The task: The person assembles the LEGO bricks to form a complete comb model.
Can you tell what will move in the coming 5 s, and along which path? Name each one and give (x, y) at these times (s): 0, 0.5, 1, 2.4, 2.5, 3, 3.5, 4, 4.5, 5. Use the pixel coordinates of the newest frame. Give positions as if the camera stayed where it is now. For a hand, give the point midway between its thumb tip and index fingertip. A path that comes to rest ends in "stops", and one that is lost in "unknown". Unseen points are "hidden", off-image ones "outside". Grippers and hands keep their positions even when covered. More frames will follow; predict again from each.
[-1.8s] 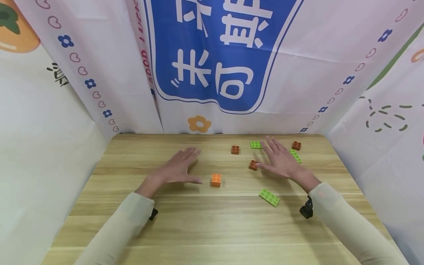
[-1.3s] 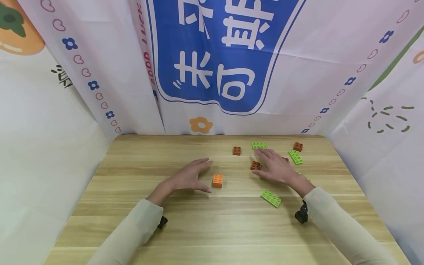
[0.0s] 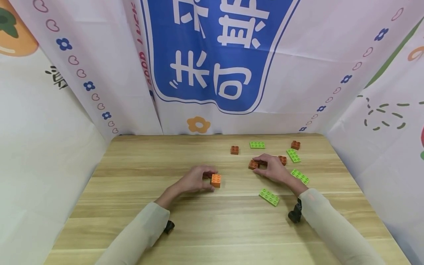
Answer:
brown square brick: (253, 165) (253, 165) (250, 164) (231, 168) (229, 168) (222, 171) (219, 173) stops
right hand: (247, 165) (246, 165) (244, 164) (226, 168) (224, 169) (217, 172) (214, 174) stops

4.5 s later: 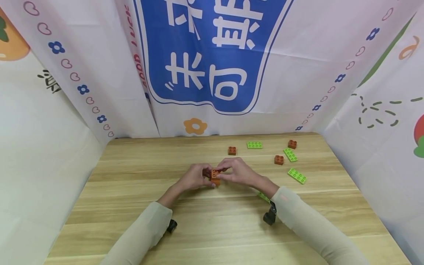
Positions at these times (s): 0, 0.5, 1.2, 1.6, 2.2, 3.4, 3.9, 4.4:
right hand: (210, 174) (210, 174) (209, 174) (209, 173) (210, 173) (230, 172) (240, 176) (248, 183)

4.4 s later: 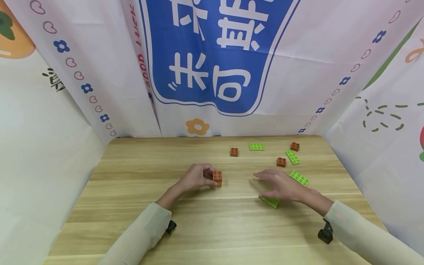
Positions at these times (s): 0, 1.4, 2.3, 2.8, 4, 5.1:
lime green flat brick: (270, 201) (269, 198) (268, 195) (265, 190) (249, 175) (231, 173)
right hand: (250, 185) (259, 197) (258, 195) (256, 189) (239, 175) (222, 173)

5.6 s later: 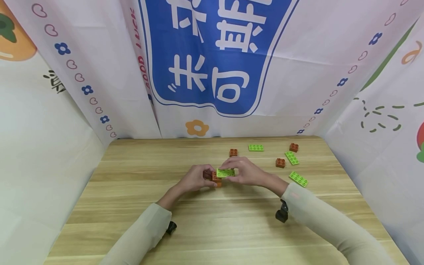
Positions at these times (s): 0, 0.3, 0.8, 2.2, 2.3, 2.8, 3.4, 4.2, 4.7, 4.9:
right hand: (217, 175) (215, 175) (212, 175) (211, 175) (211, 175) (211, 175) (211, 174) (221, 162) (227, 157) (228, 155)

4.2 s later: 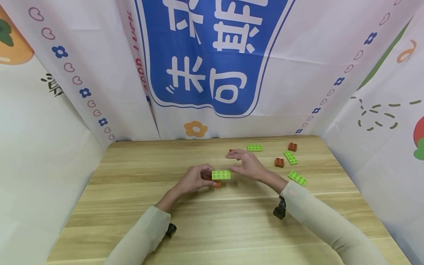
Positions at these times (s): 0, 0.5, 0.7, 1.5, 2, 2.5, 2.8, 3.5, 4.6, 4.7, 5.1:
brown square brick: (231, 152) (231, 152) (231, 152) (232, 153) (233, 153) (233, 154) (233, 155) (234, 156) (234, 159) (233, 160) (230, 163)
right hand: (220, 162) (226, 157) (227, 156) (225, 153) (225, 153) (226, 153) (227, 154) (227, 155) (226, 160) (226, 160) (223, 164)

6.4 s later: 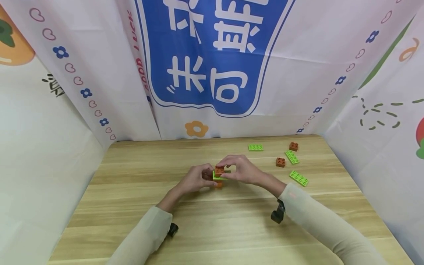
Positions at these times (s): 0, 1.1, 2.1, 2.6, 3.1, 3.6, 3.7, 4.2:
right hand: (212, 172) (210, 173) (210, 173) (210, 173) (216, 167) (224, 161) (225, 160) (232, 157)

